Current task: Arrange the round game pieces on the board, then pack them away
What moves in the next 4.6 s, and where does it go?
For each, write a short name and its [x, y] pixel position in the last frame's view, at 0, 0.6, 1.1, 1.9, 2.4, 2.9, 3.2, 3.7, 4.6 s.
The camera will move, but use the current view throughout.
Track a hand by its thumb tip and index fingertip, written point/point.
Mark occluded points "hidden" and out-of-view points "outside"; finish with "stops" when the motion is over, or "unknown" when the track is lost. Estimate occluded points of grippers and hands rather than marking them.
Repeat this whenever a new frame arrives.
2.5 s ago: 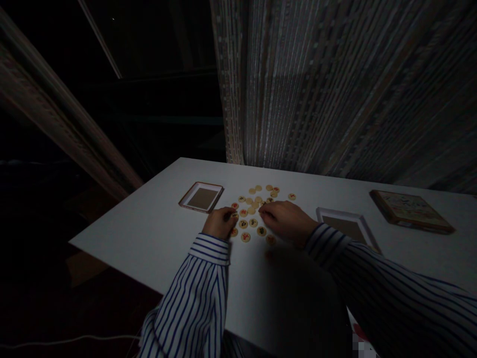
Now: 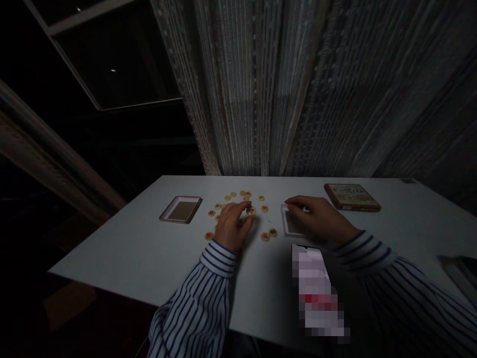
round wooden game piece with black character: [251, 211] [273, 212] [287, 213] [296, 219] stops
left hand: [250, 217]/[251, 204] [272, 218]/[274, 205] [286, 217]/[288, 205] [296, 223]/[297, 212] [297, 224]/[297, 213] [294, 218]/[298, 218] [298, 218]/[295, 219] stops
right hand: [290, 207]/[282, 204] [303, 209]/[296, 208] [311, 210]/[304, 208] [304, 218]/[303, 219] [302, 219]/[303, 220] [304, 219]/[301, 219] [302, 220]/[298, 221] [300, 224]/[292, 216] [297, 227]/[290, 218]

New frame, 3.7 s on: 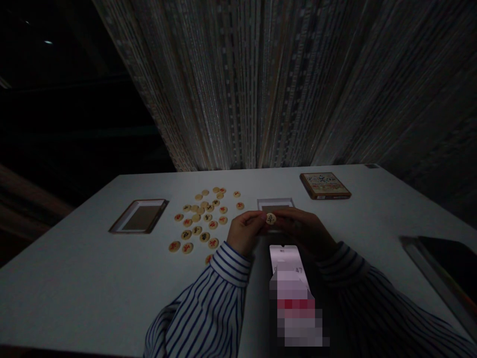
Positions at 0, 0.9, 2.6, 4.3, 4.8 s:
left hand: [271, 215]/[266, 215] [270, 217]/[268, 216] [260, 225]/[264, 221] stops
right hand: [274, 223]/[267, 214] [272, 226]/[265, 216] [279, 228]/[276, 227] stops

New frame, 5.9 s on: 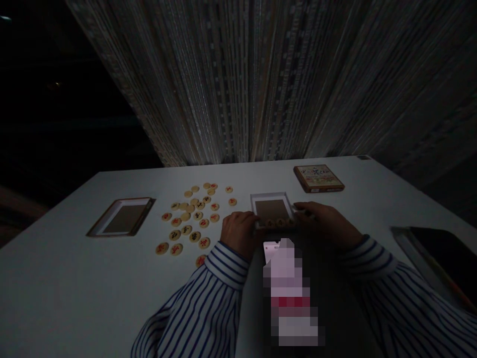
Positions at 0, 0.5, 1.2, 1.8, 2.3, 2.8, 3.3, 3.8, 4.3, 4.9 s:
left hand: [261, 230]/[259, 219] [260, 230]/[258, 220] [261, 230]/[258, 219] [253, 221]/[256, 220] [253, 219]/[257, 217] [251, 215]/[254, 214] [180, 187]/[181, 186] [154, 195]/[158, 189] [164, 200]/[168, 191] [175, 209]/[179, 200]
right hand: [297, 214]/[292, 206] [297, 218]/[288, 211] [297, 218]/[289, 210] [297, 213]/[291, 210] [299, 210]/[294, 211] [300, 202]/[298, 205] [283, 201]/[279, 200] [250, 195]/[247, 195] [224, 194]/[221, 192] [189, 201]/[191, 204]

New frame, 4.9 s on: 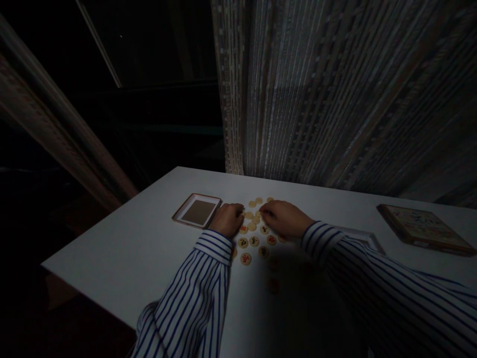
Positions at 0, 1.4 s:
left hand: [242, 216]/[244, 207] [251, 208]/[248, 195]
right hand: [264, 214]/[260, 215] [292, 210]/[283, 206]

